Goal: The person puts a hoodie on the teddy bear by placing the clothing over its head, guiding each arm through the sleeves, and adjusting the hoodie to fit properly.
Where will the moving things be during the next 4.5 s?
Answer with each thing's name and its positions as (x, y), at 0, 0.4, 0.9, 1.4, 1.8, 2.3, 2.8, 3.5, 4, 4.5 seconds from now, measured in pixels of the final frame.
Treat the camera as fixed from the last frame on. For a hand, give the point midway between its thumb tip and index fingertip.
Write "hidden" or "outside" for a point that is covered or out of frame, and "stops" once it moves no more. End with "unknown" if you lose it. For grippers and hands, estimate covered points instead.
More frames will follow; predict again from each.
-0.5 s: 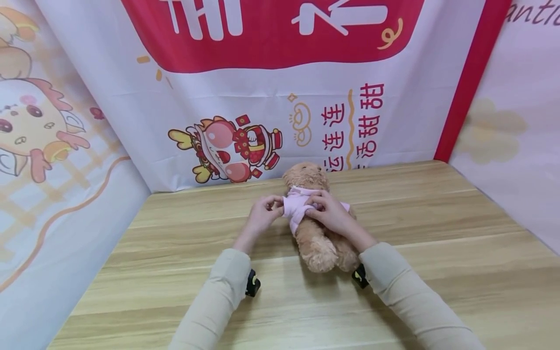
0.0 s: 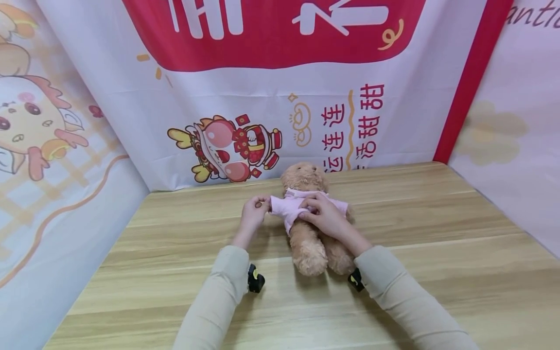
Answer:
right hand: (297, 213) (299, 210) (298, 209) (298, 208) (295, 210) (296, 210) (294, 213) (329, 204) (332, 201) unknown

